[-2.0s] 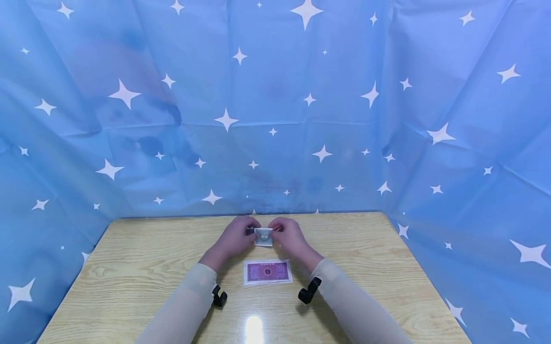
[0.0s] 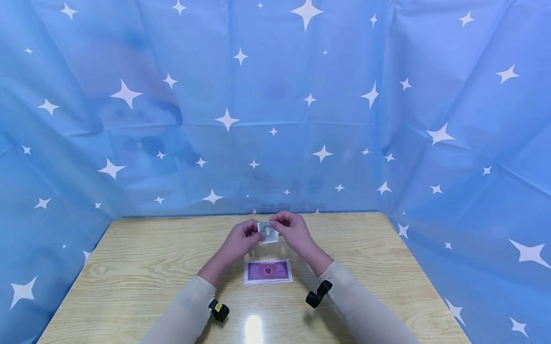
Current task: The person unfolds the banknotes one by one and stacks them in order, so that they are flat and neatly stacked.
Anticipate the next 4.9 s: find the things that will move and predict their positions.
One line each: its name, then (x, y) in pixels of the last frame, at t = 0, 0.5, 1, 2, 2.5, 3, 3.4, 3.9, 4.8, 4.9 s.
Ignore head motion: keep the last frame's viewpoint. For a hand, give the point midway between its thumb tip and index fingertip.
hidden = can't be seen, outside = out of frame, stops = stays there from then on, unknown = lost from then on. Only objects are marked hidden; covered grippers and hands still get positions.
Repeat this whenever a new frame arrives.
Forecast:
green banknote: (268, 232) (264, 230) (262, 227) (267, 238) (267, 237) (267, 235) (265, 236) (268, 235) (268, 255) (268, 258)
left hand: (271, 234) (267, 223) (264, 222) (274, 228) (274, 228) (272, 228) (268, 230) (265, 230) (266, 250) (266, 253)
right hand: (277, 223) (275, 229) (277, 230) (277, 229) (277, 228) (277, 227) (280, 227) (288, 228) (287, 247) (287, 250)

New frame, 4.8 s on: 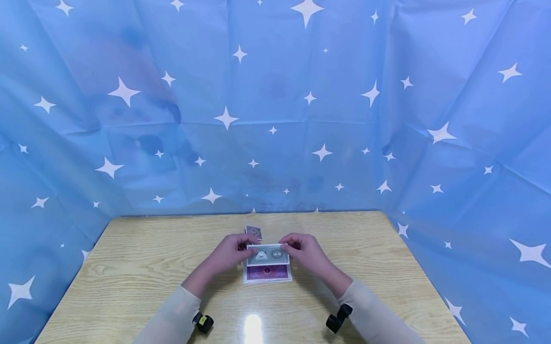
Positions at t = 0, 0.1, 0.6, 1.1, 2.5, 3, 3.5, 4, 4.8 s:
green banknote: (268, 254) (268, 257) (268, 267) stops
left hand: (266, 250) (266, 253) (264, 260) (265, 262) (263, 263) (257, 243) (257, 229) stops
right hand: (287, 247) (287, 250) (286, 259) (286, 263) (285, 263) (280, 248) (268, 231) stops

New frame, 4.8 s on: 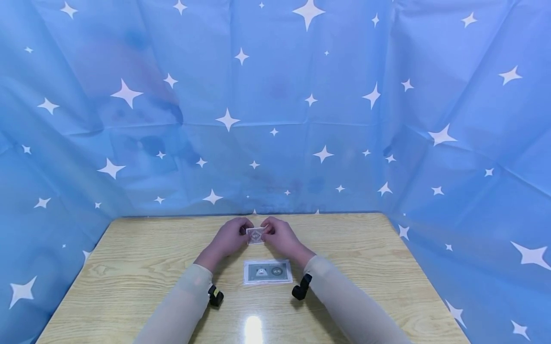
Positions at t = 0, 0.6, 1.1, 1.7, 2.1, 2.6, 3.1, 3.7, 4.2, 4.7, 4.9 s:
brown banknote: (256, 235) (258, 232) (262, 237) (267, 242) (268, 240) (268, 240) (275, 243) (272, 248) (269, 239) (271, 237) (274, 238)
left hand: (258, 233) (261, 227) (265, 231) (271, 235) (270, 234) (271, 237) (277, 248) (277, 239) (271, 233) (271, 238) (271, 243)
right hand: (267, 232) (270, 229) (276, 234) (282, 240) (282, 246) (284, 241) (284, 236) (281, 240) (279, 248) (284, 240) (285, 237)

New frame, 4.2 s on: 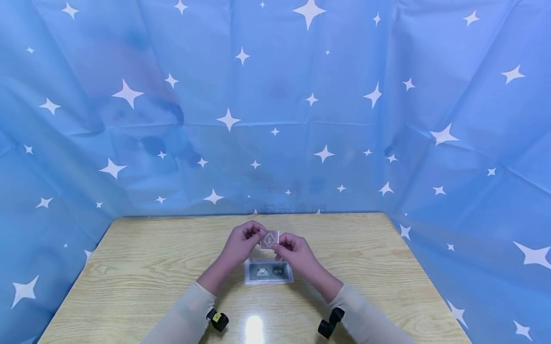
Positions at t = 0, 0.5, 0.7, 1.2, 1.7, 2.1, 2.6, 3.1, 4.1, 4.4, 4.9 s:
brown banknote: (269, 239) (272, 237) (275, 238) (273, 242) (270, 243) (270, 243) (269, 243) (270, 243) (269, 249) stops
left hand: (272, 233) (272, 238) (272, 242) (276, 242) (276, 238) (276, 237) (278, 237) (276, 238) (270, 243) stops
right hand: (280, 248) (285, 240) (286, 237) (283, 239) (282, 239) (283, 239) (282, 238) (284, 237) (291, 243) stops

